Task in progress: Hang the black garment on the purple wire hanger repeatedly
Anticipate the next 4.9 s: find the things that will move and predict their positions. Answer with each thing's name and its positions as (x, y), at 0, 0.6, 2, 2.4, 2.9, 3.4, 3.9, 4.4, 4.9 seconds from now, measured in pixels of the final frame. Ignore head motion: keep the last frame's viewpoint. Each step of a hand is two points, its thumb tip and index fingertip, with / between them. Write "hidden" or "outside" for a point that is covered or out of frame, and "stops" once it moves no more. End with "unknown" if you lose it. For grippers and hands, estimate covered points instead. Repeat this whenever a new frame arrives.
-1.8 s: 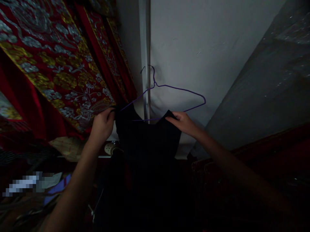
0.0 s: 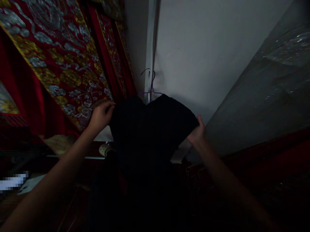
black garment: (148, 135) (157, 131) (148, 131) (151, 134) (150, 138) (149, 137) (159, 137) (147, 139) (144, 140)
purple wire hanger: (152, 93) (162, 77) (149, 89) (149, 93) stops
left hand: (114, 107)/(118, 106) (118, 100)/(121, 95) (138, 135)/(143, 122) (145, 146)/(146, 145) (153, 159)/(158, 154) (151, 158)/(155, 156) (147, 102)/(147, 104) (146, 111)/(147, 110) (139, 112)/(140, 114)
right hand: (200, 110)/(184, 113) (201, 114)/(195, 117) (191, 102)/(184, 104) (193, 107)/(188, 108) (150, 163)/(150, 159) (152, 163)/(155, 166) (153, 165)/(158, 171) (152, 110)/(149, 106) (145, 106)/(146, 112)

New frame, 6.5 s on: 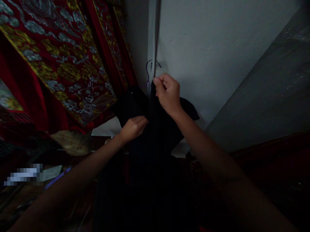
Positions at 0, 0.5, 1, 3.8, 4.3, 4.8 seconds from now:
black garment: (151, 135) (157, 131) (160, 147) (145, 181) (142, 157) (146, 146)
left hand: (147, 123)/(148, 125) (161, 138)/(162, 136) (148, 108)/(148, 98) unknown
right hand: (154, 77)/(156, 87) (216, 97)/(216, 102) (189, 133)/(190, 137) (160, 195)/(170, 182) (164, 125)/(159, 122) (160, 113)/(158, 114)

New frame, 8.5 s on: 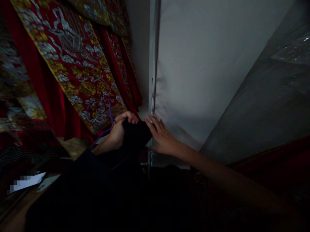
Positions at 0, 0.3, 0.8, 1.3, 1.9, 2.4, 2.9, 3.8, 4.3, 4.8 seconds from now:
black garment: (111, 174) (114, 178) (141, 134) (140, 142) (143, 143) (151, 142) (152, 140) (150, 139) (152, 147) (155, 191)
purple wire hanger: (113, 126) (126, 129) (155, 89) (158, 102) stops
left hand: (133, 118)/(129, 124) (142, 129)/(142, 124) (122, 138)/(126, 137) (133, 167)/(129, 162) (138, 175)/(134, 172) (149, 167)/(145, 159) (158, 168)/(159, 169) (126, 101)/(128, 103) (112, 142)/(115, 142) (155, 155)/(156, 154)
right hand: (150, 145)/(144, 118) (157, 145)/(152, 122) (175, 119)/(177, 97) (157, 160)/(154, 161) (155, 159)/(155, 165) (156, 161)/(158, 172) (161, 126)/(161, 133) (153, 132)/(153, 139) (151, 158)/(151, 168) (159, 157)/(150, 155)

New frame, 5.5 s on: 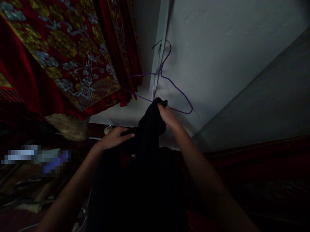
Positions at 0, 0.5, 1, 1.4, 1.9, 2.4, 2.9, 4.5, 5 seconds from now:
black garment: (148, 139) (153, 138) (149, 137) (145, 140) (149, 140) (146, 148) (149, 148) (154, 126) (172, 122)
purple wire hanger: (160, 79) (160, 79) (175, 78) (167, 79) (166, 79) (165, 78) (165, 78) (162, 74) (206, 43)
left hand: (134, 136)/(133, 139) (125, 115)/(122, 119) (140, 97)/(145, 86) (135, 89)/(132, 89) (131, 91)/(132, 91) (131, 90)/(130, 92) (133, 91)/(131, 93) (128, 83)/(125, 78) (151, 57)/(154, 58)
right hand: (158, 101)/(155, 102) (177, 108)/(178, 113) (176, 119)/(171, 113) (174, 137)/(172, 126) (181, 127)/(172, 128) (167, 167)/(172, 170) (182, 175)/(186, 172) (205, 94)/(190, 103) (229, 105)/(215, 116)

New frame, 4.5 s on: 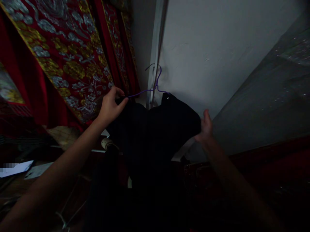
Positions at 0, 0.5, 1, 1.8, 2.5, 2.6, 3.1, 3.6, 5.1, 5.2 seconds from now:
black garment: (151, 137) (165, 132) (123, 161) (133, 146) (149, 138) (151, 138) (145, 137) (145, 140) (149, 139) (150, 139)
purple wire hanger: (156, 92) (182, 75) (117, 125) (127, 97) (154, 92) stops
left hand: (127, 98)/(125, 94) (145, 82)/(148, 81) (130, 131)/(126, 145) (108, 99)/(108, 98) (147, 131)/(141, 139) (145, 135)/(142, 142) (137, 153)/(138, 159) (137, 156)/(137, 163) (147, 113)/(148, 104) (154, 106)/(155, 102)
right hand: (193, 107)/(182, 114) (210, 118)/(202, 127) (163, 126)/(160, 123) (177, 94)/(179, 105) (204, 105)/(202, 116) (204, 110)/(200, 117) (139, 166)/(141, 163) (144, 163)/(144, 165) (156, 106)/(157, 110) (156, 105)/(157, 110)

